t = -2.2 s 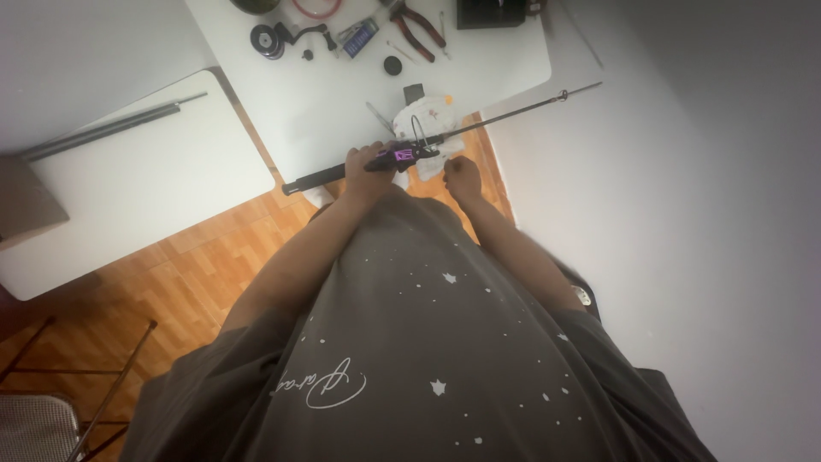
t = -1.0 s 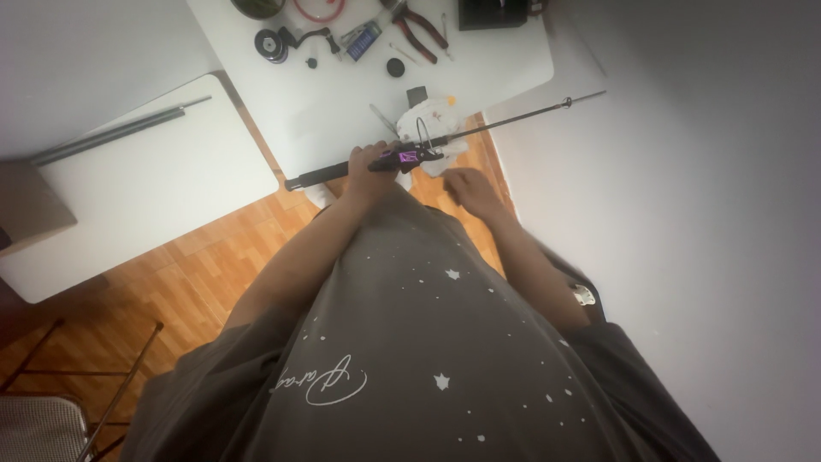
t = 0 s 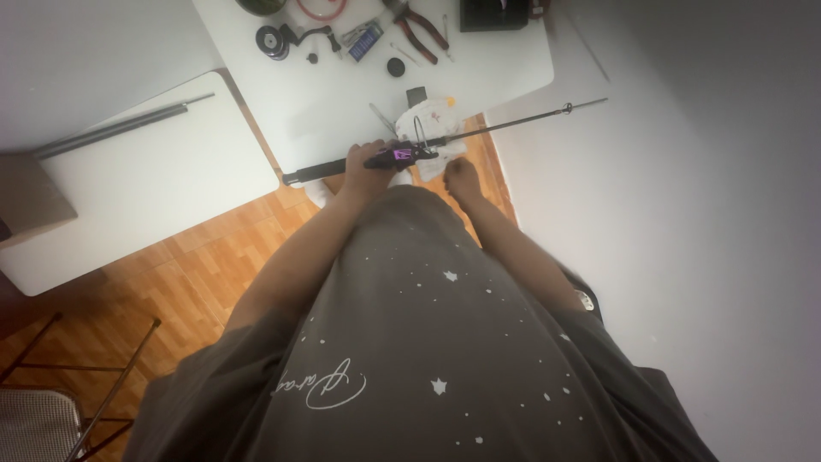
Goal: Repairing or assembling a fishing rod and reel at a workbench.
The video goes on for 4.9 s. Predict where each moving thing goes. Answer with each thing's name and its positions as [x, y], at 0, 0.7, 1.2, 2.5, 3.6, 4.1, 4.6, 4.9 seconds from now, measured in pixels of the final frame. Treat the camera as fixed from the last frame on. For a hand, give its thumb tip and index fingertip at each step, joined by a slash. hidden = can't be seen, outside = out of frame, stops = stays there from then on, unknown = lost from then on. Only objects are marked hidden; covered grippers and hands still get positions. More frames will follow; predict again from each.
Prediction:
right hand: [447, 163]/[446, 171] [428, 180]/[434, 174] [419, 164]/[421, 161] [416, 180]/[422, 190] [429, 182]/[452, 171] [428, 177]/[452, 174] [428, 178]/[447, 181] [428, 178]/[443, 180]

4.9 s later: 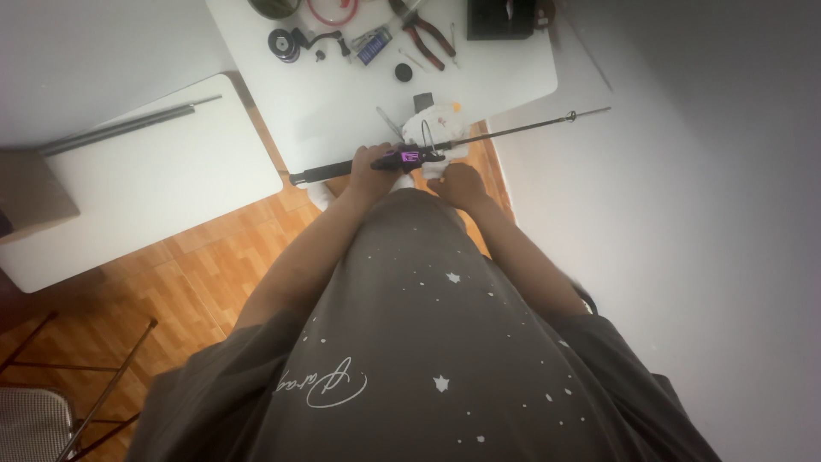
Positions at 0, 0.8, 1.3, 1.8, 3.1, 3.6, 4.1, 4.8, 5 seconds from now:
black fishing rod with purple reel: [417, 155] [439, 153] [447, 145] [476, 162] [487, 163] [493, 162] stops
yellow-handled screwdriver: [455, 107] [455, 107] [455, 107] [455, 107] [532, 119] [522, 112] [497, 96] stops
white cotton swab: [410, 59] [410, 59] [410, 59] [410, 59] [410, 59] [410, 59] [410, 59] [519, 85] [522, 86]
left hand: [408, 165]/[401, 154] [388, 169]/[383, 151] [414, 168]/[412, 129] [460, 174]/[466, 151] [459, 189]/[454, 149] [452, 180]/[448, 170] [447, 183]/[444, 171] [439, 188]/[435, 177] [436, 189]/[431, 179]
right hand: [430, 182]/[446, 184] [447, 180]/[452, 182] [449, 188]/[455, 176] [507, 158]/[500, 147] [529, 120]/[525, 108] [524, 109]/[514, 108] [511, 102]/[512, 92] [501, 77]/[506, 73] [502, 75]/[506, 74]

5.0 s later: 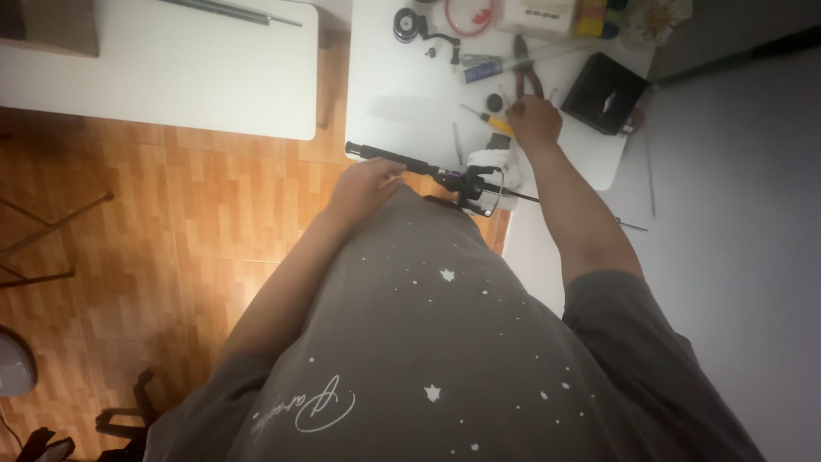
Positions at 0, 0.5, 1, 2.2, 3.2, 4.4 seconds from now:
white cotton swab: [507, 100] [517, 112] [673, 185] [645, 226] [613, 226] [569, 209]
left hand: [401, 180]/[402, 169] [411, 180]/[414, 166] [459, 200]/[464, 184] [468, 203]/[477, 162] [463, 201]/[472, 146] [461, 200]/[470, 148]
right hand: [509, 112]/[514, 113] [520, 121]/[527, 121] [549, 179]/[551, 162] [504, 191]/[506, 186] [491, 203]/[492, 202] [485, 198]/[483, 194]

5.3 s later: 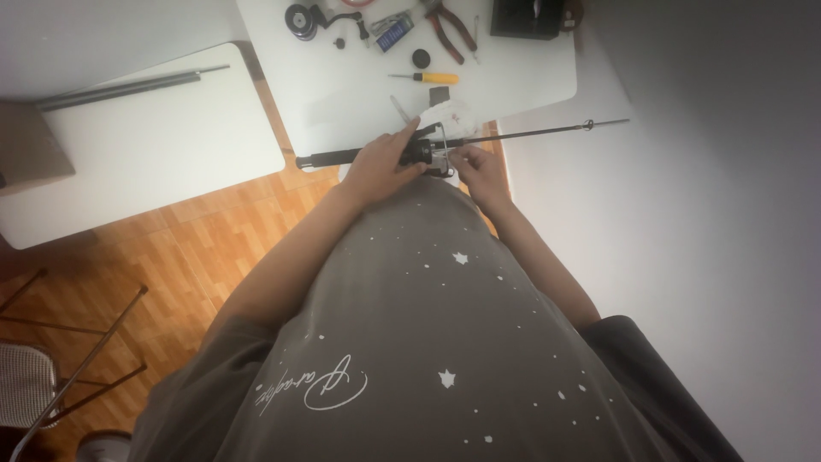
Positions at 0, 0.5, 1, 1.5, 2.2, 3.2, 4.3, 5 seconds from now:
right hand: [452, 158]/[448, 162] [454, 159]/[452, 155] [455, 153]/[453, 148] [455, 155]/[451, 149] [453, 152]/[452, 149] [445, 141]/[448, 142] [445, 143]/[449, 146] [445, 150]/[450, 154]

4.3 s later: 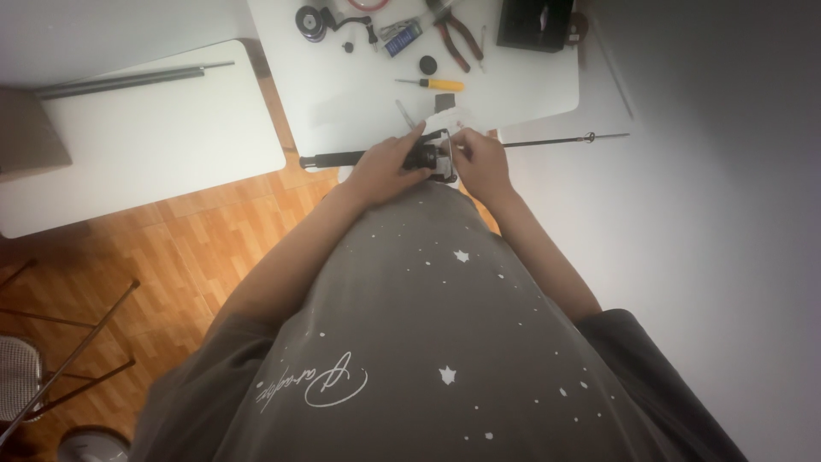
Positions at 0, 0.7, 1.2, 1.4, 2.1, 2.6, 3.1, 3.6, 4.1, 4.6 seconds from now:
white cotton swab: [452, 142] [451, 150] [453, 156] [453, 159] [452, 161] [449, 164] [450, 167] [450, 162] [461, 151] [458, 149]
right hand: [449, 146]/[452, 148] [448, 153]/[454, 157] [448, 160]/[456, 163] [447, 162]/[456, 162] [450, 167]/[454, 165] [447, 168]/[452, 167] [449, 168]/[454, 166] [452, 167]/[454, 167] [464, 152]/[469, 150] [461, 154]/[466, 153]

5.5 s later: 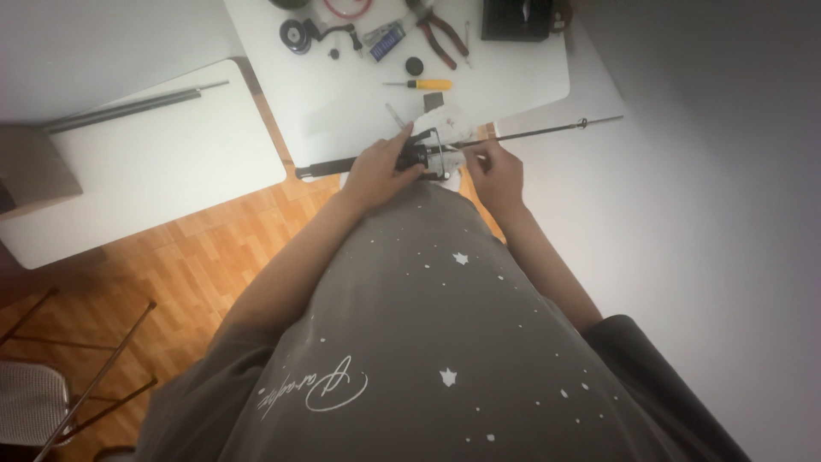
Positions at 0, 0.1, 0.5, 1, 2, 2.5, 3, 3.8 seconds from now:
white cotton swab: [463, 150] [467, 150] [458, 158] [441, 165] [477, 155] [461, 156] stops
left hand: [419, 170]/[407, 122] [419, 170]/[406, 121] [423, 168]/[411, 132] [419, 160]/[407, 133] [413, 155]/[405, 133] stops
right hand: [465, 154]/[468, 152] [469, 152]/[475, 155] [463, 158]/[466, 160] [443, 171]/[443, 168] [477, 152]/[478, 150] [466, 155]/[468, 155] stops

